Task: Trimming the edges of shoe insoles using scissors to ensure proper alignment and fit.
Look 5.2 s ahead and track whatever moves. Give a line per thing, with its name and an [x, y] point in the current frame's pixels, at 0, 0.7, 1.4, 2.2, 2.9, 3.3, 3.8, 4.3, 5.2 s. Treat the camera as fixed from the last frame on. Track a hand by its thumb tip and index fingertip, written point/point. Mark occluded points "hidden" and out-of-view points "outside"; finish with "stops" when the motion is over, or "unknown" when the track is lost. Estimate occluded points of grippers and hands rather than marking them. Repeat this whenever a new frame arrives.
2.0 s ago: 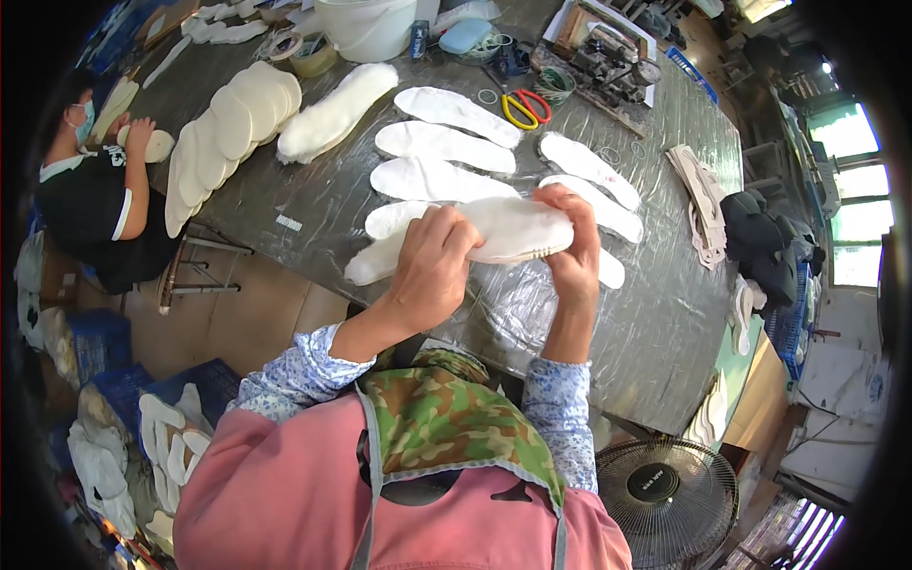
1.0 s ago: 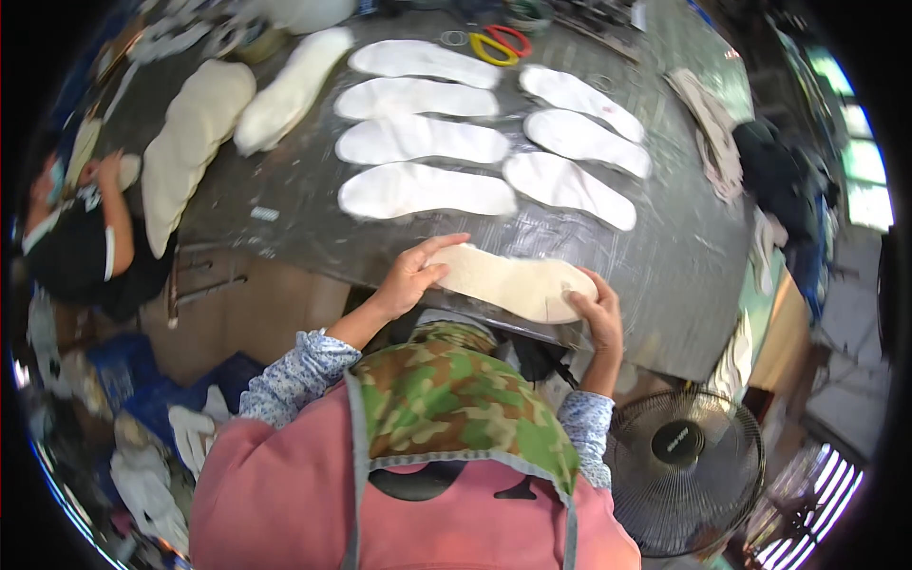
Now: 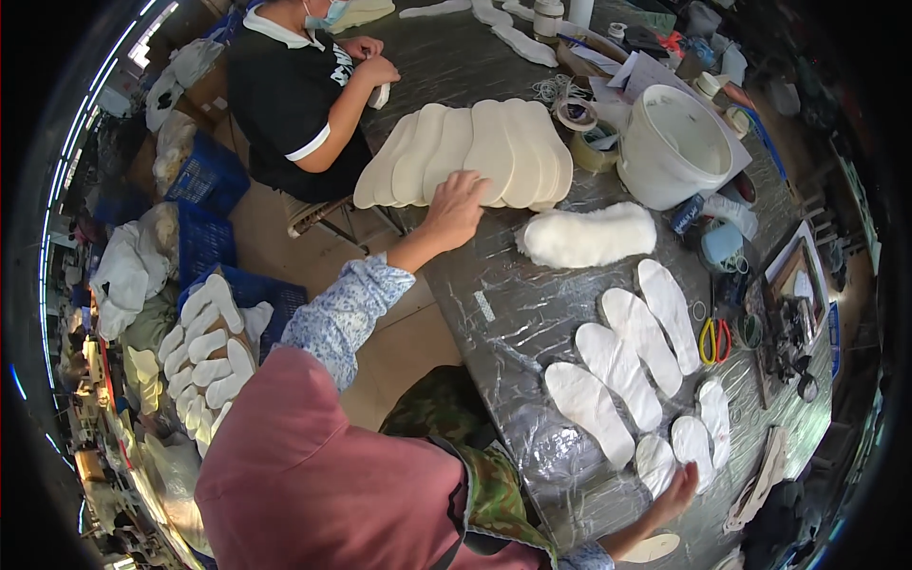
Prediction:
beige insole marked 4: [487, 150] [459, 81] [442, 27] [458, 40] outside [587, 368] [458, 422] [421, 374] [534, 468]
white fleece insole liner: [590, 410] [590, 410] [562, 417] [528, 401] [528, 401] [528, 401] [528, 401] [549, 426] [556, 429]
plain beige insole: hidden [503, 141] [503, 141] [503, 141] [507, 142] [526, 173] hidden hidden hidden
left hand: [476, 209]/[487, 186] [425, 63]/[438, 51] outside [458, 3]/outside outside [531, 297]/[537, 299] [409, 360]/[418, 353] [367, 278]/[387, 262] [505, 392]/[513, 391]
right hand: [682, 473]/[692, 466] [628, 444]/[634, 436] [576, 440]/[593, 423] [562, 377]/[570, 355] [536, 186]/[542, 177] [629, 423]/[625, 411] [597, 450]/[609, 440] [592, 485]/[597, 483] [576, 523]/[575, 506]

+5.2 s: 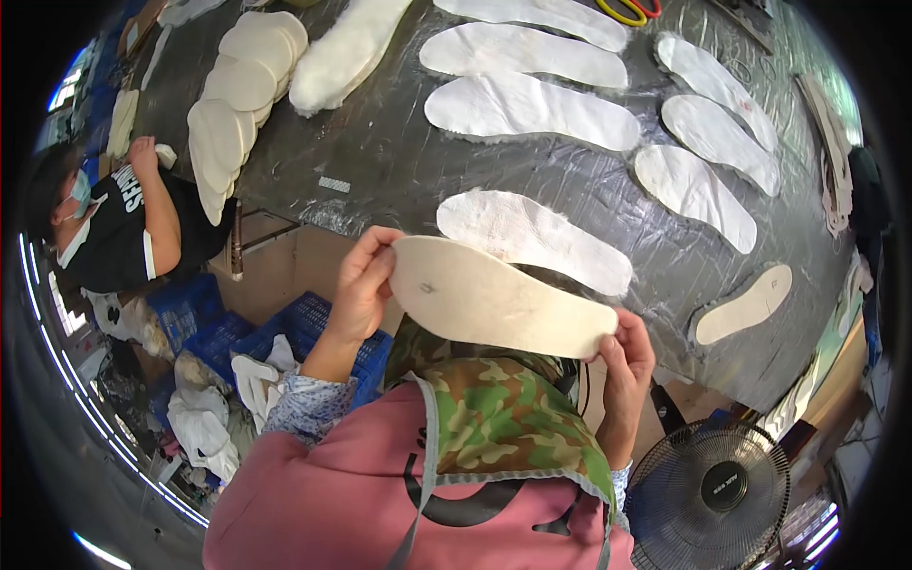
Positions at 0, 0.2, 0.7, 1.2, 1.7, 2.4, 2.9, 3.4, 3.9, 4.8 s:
beige insole marked 4: [502, 301] [527, 276] [536, 253] stops
left hand: [392, 247]/[402, 238] [423, 243]/[430, 237] [434, 222]/[444, 209] [417, 227]/[431, 204] [423, 224]/[434, 204] [427, 233]/[443, 207] [437, 227]/[447, 200] [432, 229]/[444, 210] [426, 227]/[436, 212] [417, 217]/[424, 202]
right hand: [621, 335]/[612, 307] [625, 319]/[627, 304] [629, 301]/[629, 293] [618, 298]/[629, 289] [617, 297]/[627, 289] [621, 298]/[627, 293] [623, 298]/[629, 295] [622, 297]/[629, 293] [615, 294]/[624, 289] [613, 284]/[617, 277]

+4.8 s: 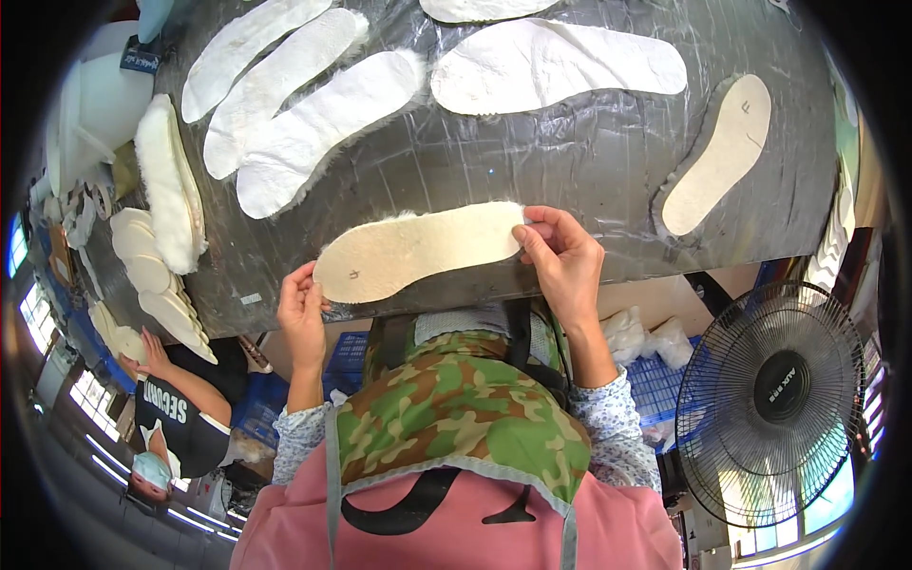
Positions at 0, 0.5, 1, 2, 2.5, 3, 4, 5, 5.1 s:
beige insole marked 4: [420, 249] [420, 245] [428, 248] [415, 254] [388, 271] [427, 247] [419, 244] [404, 255] [391, 259]
left hand: [315, 283]/[313, 265] [442, 284]/[454, 230] [440, 270]/[465, 231] [415, 292]/[427, 268] [337, 306]/[320, 283] [388, 286]/[353, 246] [423, 270]/[391, 220] [351, 311]/[335, 282] [348, 311]/[332, 281]
right hand: [522, 228]/[527, 214] [519, 227]/[523, 214] [555, 221]/[549, 220] [537, 241]/[540, 205] [421, 299]/[342, 241] [398, 308]/[362, 241] [444, 261]/[449, 189] [379, 263]/[367, 226] [371, 263]/[362, 230]

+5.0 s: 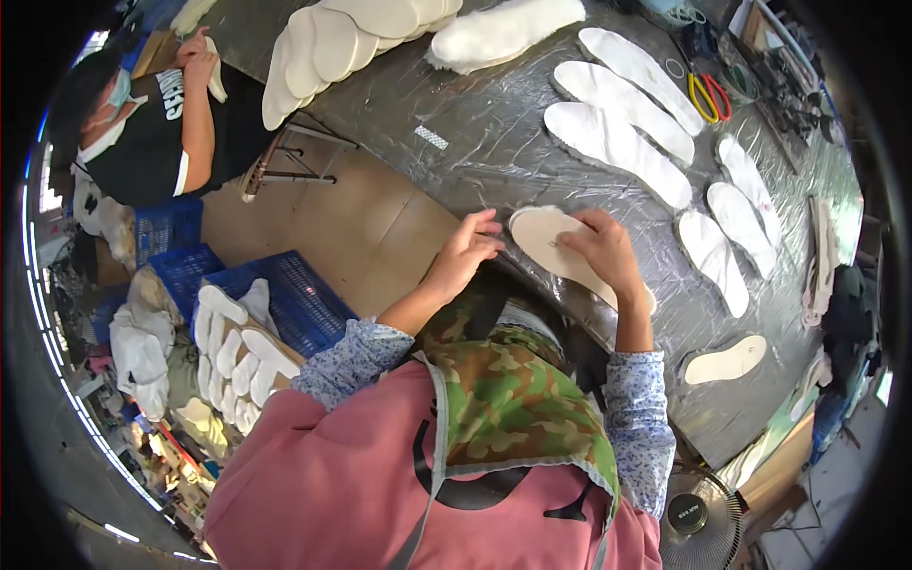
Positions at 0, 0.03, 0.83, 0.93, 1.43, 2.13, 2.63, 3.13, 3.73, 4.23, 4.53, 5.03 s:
beige insole marked 4: [577, 256] [572, 249] [561, 150] [549, 150] [551, 145] [605, 189] [585, 278] [588, 351] [589, 402] [581, 416] [575, 410] [562, 398]
white fleece insole liner: hidden hidden [575, 110] [571, 104] [563, 68] [645, 134] [649, 230] [652, 302] [651, 362] [643, 382] [639, 371] [625, 362]
red and yellow scissors: [705, 93] [705, 93] [705, 93] [705, 93] [698, 96] [661, 294] [638, 339] [636, 394] [622, 435] [622, 446] [616, 438] [620, 431]
left hand: [492, 243]/[494, 215] [496, 241]/[498, 212] [539, 157]/[532, 127] [535, 152]/[525, 117] [537, 107]/[533, 81] [591, 171]/[613, 129] [574, 258]/[618, 220] [578, 333]/[623, 294] [578, 388]/[632, 352] [571, 402]/[626, 374] [562, 393]/[618, 363] [553, 379]/[609, 351]
right hand: [563, 243]/[572, 218] [565, 238]/[572, 217] [574, 142]/[574, 123] [593, 127]/[583, 111] [711, 110]/[717, 101] [607, 284]/[659, 247] [561, 338]/[653, 314] [571, 405]/[649, 366] [565, 445]/[626, 412] [545, 463]/[639, 419] [548, 450]/[624, 422] [553, 443]/[633, 410]

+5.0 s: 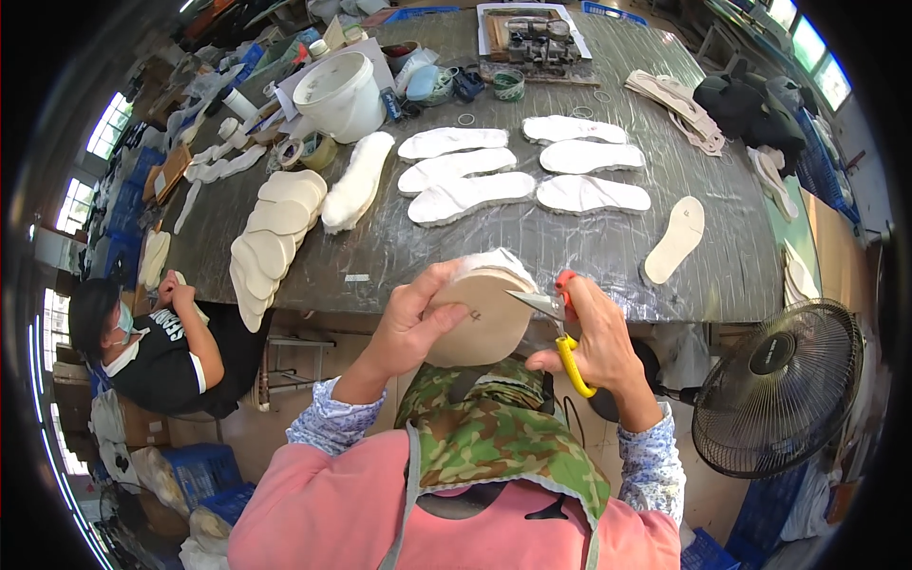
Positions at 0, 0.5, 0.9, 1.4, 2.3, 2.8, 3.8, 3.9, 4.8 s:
beige insole marked 4: [477, 316] [477, 310] [470, 303] [462, 300] [453, 299] [459, 300] [452, 295] [448, 296] [447, 305]
white fleece insole liner: [487, 261] [486, 253] [481, 251] [472, 247] [467, 251] [479, 261] [475, 256] [472, 257] [479, 267]
red and yellow scissors: [563, 316] [561, 308] [563, 304] [558, 300] [559, 303] [554, 289] [563, 297] [561, 298] [548, 291]
left hand: [459, 308]/[468, 262] [457, 306]/[466, 257] [450, 301]/[461, 252] [443, 294]/[459, 243] [433, 292]/[460, 245] [441, 297]/[470, 251] [429, 289]/[464, 249] [425, 290]/[464, 247] [428, 300]/[472, 260]
right hand: [523, 366]/[564, 301] [520, 365]/[562, 296] [525, 358]/[564, 292] [520, 354]/[557, 281] [522, 346]/[562, 288] [522, 352]/[559, 272] [529, 355]/[573, 291] [529, 352]/[573, 296] [523, 361]/[556, 270]

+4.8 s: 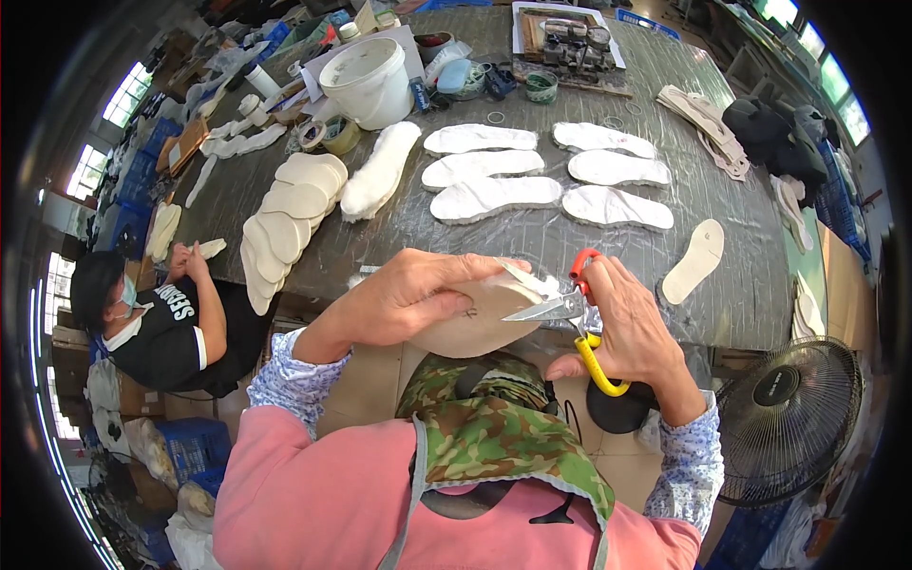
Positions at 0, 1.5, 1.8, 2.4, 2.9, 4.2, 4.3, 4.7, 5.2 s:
beige insole marked 4: [476, 315] [470, 318] [451, 293] [428, 255] [486, 296] [442, 267] [443, 266] [452, 275] [437, 274]
white fleece insole liner: [513, 279] [502, 283] [477, 248] [438, 230] [488, 254] [450, 236] [449, 237] [459, 255] [476, 250]
red and yellow scissors: [577, 309] [564, 308] [596, 308] [554, 273] [542, 242] [535, 275] [528, 281] [561, 294] [604, 270]
left hand: [457, 308]/[506, 272] [455, 310]/[497, 278] [432, 282]/[458, 242] [354, 251]/[364, 232] [473, 306]/[472, 251] [401, 219]/[407, 199] [397, 219]/[400, 203] [411, 240]/[413, 228] [457, 255]/[470, 238]
right hand: [546, 377]/[586, 289] [533, 370]/[575, 294] [547, 328]/[595, 301] [498, 299]/[529, 285] [495, 275]/[520, 256] [502, 302]/[514, 271] [496, 312]/[510, 287] [544, 313]/[560, 307] [595, 285]/[604, 264]

